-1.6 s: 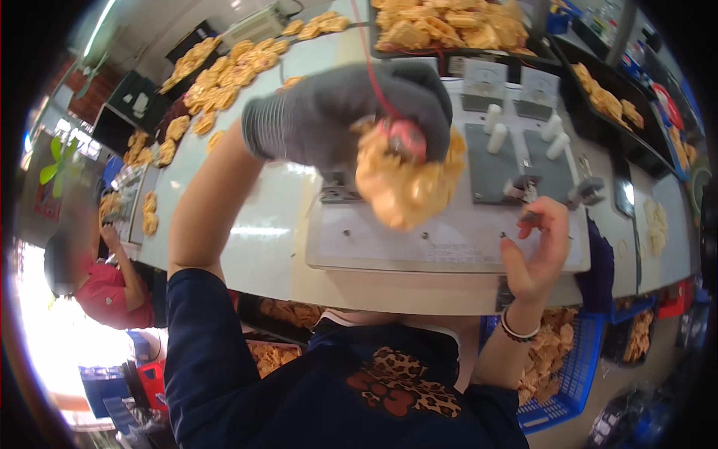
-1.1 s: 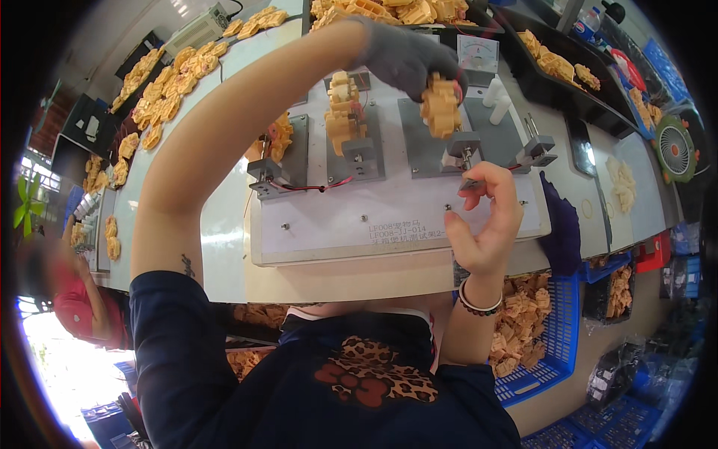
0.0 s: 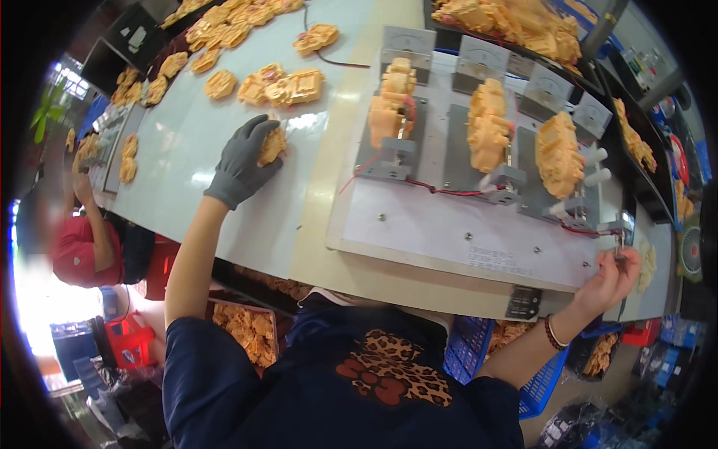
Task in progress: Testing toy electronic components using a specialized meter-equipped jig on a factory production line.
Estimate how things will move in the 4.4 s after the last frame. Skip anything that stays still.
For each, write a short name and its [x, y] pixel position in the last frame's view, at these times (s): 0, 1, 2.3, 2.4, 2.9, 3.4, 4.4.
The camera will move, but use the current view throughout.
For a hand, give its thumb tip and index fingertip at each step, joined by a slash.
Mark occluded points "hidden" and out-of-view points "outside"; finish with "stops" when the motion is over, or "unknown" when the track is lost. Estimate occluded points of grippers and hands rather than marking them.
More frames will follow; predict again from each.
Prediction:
yellow plastic toy gearbox: [270, 146] [285, 141] [613, 145] [613, 147] [593, 187] [602, 177] [602, 177]
metal clamp plunger with gray handle: [619, 244] [618, 244] [612, 237] [613, 236] [616, 238] [616, 229] [616, 229]
left hand: [276, 158]/[276, 121] [235, 137]/[280, 131] [645, 140]/[630, 112] [636, 152]/[629, 124] [596, 184]/[602, 174] [441, 251]/[434, 220] [409, 231]/[404, 215]
right hand: [609, 251]/[622, 243] [609, 253]/[622, 245] [592, 243]/[613, 237] [593, 244]/[614, 238] [594, 246]/[615, 239] [588, 253]/[593, 254] [585, 264]/[592, 264]

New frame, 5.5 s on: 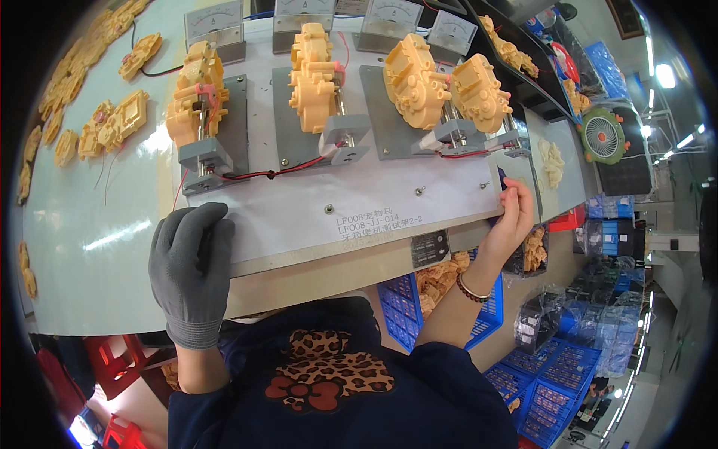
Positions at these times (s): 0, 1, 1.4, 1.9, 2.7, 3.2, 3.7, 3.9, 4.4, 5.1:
left hand: [219, 229]/[216, 213] [219, 235]/[217, 218] [220, 234]/[216, 219] [264, 245]/[255, 238] [303, 243]/[295, 231] [226, 232]/[218, 225] [236, 232]/[224, 222] [240, 232]/[225, 225] [225, 240]/[220, 230] [230, 245]/[219, 225]
right hand: [515, 190]/[509, 182] [488, 199]/[500, 206] [490, 195]/[504, 195] [484, 190]/[493, 176] [423, 191]/[426, 188] [510, 195]/[511, 188] [507, 211]/[509, 204] [481, 229]/[482, 216] [373, 211]/[373, 198] [367, 209]/[369, 203]

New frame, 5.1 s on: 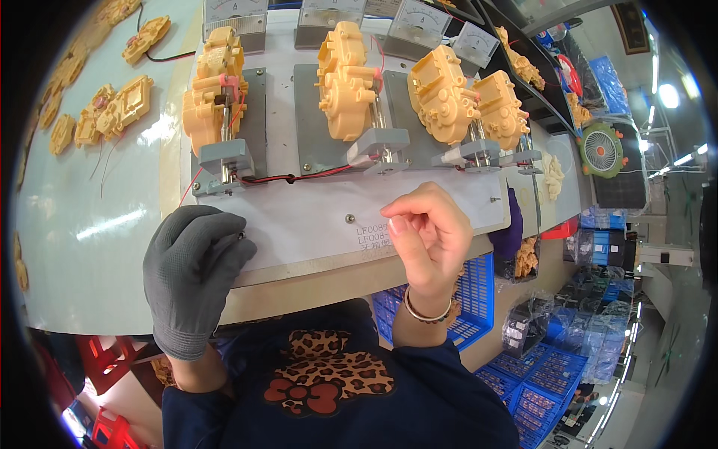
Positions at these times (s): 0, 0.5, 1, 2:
left hand: [240, 248]/[229, 228] [236, 231]/[230, 220] [248, 232]/[232, 214] [242, 238]/[234, 223]
right hand: [388, 219]/[390, 214] [389, 215]/[389, 213] [375, 248]/[375, 245] [246, 269]/[266, 168]

